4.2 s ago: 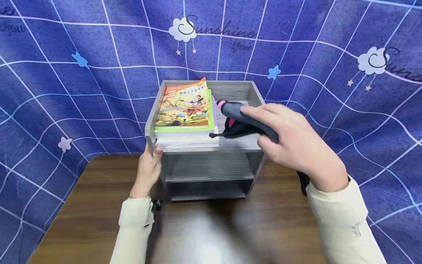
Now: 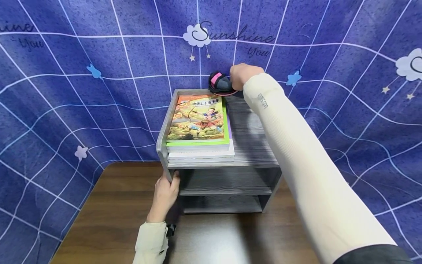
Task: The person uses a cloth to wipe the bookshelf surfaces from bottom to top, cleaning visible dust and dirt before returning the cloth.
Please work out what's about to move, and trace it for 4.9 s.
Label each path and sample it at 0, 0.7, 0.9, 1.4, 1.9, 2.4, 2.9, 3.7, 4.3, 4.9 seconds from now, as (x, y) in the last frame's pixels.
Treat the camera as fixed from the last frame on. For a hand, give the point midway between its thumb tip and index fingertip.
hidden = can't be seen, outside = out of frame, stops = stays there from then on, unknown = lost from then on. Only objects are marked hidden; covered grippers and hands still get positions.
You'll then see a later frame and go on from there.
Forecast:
gray and pink folded cloth: (223, 84) (256, 79) (258, 79) (261, 86) (265, 101) (274, 118) (281, 132) (284, 148) (280, 167) (278, 177)
right hand: (232, 85) (265, 82) (269, 78) (269, 89) (275, 96) (286, 115) (295, 132) (298, 152) (293, 170) (289, 181)

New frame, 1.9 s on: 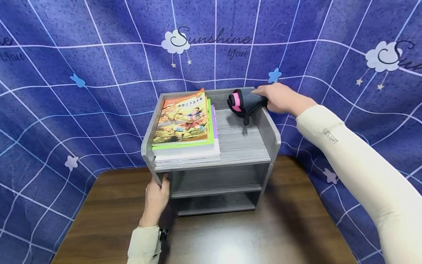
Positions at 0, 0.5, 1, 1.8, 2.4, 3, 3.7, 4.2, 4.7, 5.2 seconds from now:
gray and pink folded cloth: (247, 102) (255, 118) (262, 131) (264, 146) (263, 165) (263, 175) (226, 192) (104, 163) (121, 159) (124, 158)
left hand: (160, 176) (160, 176) (161, 176) (162, 178) (162, 178) (162, 178) (161, 178) (161, 182) (162, 175) (138, 182)
right hand: (256, 96) (267, 113) (275, 130) (278, 149) (276, 168) (274, 179) (241, 181) (126, 151) (134, 150) (134, 157)

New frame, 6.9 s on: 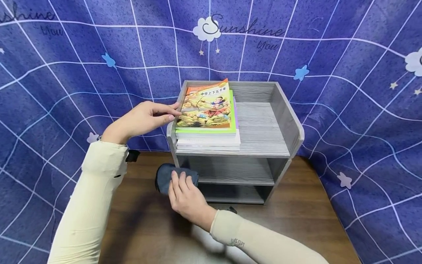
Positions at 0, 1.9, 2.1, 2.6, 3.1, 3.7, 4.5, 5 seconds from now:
gray and pink folded cloth: (174, 178) (189, 220) (190, 222) (190, 229) (188, 191) (184, 127) (180, 136) (180, 143)
left hand: (173, 116) (185, 204) (189, 213) (186, 224) unknown
right hand: (169, 185) (296, 129) (289, 128) stops

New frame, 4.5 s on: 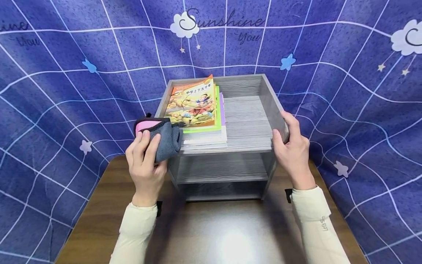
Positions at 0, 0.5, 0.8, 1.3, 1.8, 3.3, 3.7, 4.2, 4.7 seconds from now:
gray and pink folded cloth: (161, 139) (161, 146) (165, 158) (169, 170) (176, 187) (179, 206) (179, 207) (229, 195) (266, 168)
left hand: (156, 142) (157, 149) (161, 160) (165, 170) (172, 189) (179, 211) (181, 209) (224, 190) (260, 161)

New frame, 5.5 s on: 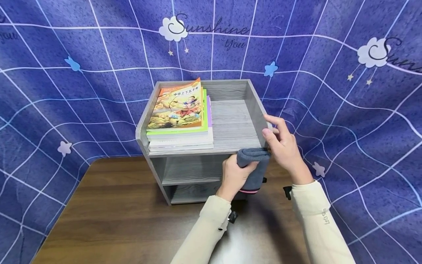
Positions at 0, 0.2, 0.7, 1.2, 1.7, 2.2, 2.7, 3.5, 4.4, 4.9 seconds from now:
gray and pink folded cloth: (253, 169) (250, 169) (231, 172) (197, 173) (177, 176) (155, 179) (220, 179) (243, 172) (172, 178) (172, 181)
left hand: (250, 160) (247, 161) (226, 160) (193, 161) (170, 163) (147, 165) (217, 166) (237, 160) (165, 165) (167, 168)

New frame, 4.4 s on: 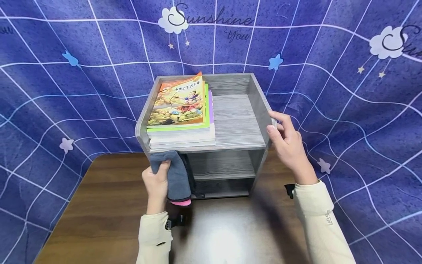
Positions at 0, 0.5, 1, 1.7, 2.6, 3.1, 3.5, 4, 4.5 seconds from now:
gray and pink folded cloth: (173, 176) (173, 179) (248, 198) (251, 195) (224, 197) (196, 200) (181, 203) (174, 205) (226, 202)
left hand: (166, 163) (168, 166) (246, 188) (247, 185) (218, 184) (189, 188) (173, 192) (167, 194) (223, 191)

